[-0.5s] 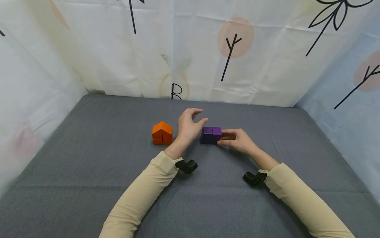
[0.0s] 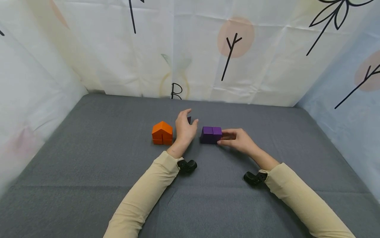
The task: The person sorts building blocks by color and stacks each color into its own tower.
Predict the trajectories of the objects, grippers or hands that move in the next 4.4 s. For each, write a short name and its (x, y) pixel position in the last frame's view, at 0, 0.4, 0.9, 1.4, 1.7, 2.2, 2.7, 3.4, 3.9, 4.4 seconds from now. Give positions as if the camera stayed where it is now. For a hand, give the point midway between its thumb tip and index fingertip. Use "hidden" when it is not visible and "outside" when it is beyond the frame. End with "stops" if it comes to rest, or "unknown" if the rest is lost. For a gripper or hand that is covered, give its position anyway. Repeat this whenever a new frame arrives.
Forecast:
purple triangular block: (188, 120) (188, 121) (189, 123) (191, 120) (195, 118) (197, 114) (202, 115) (211, 122) (212, 126) hidden
left hand: (193, 114) (191, 118) (191, 123) (195, 119) (198, 117) (201, 111) (207, 113) (215, 120) (217, 124) unknown

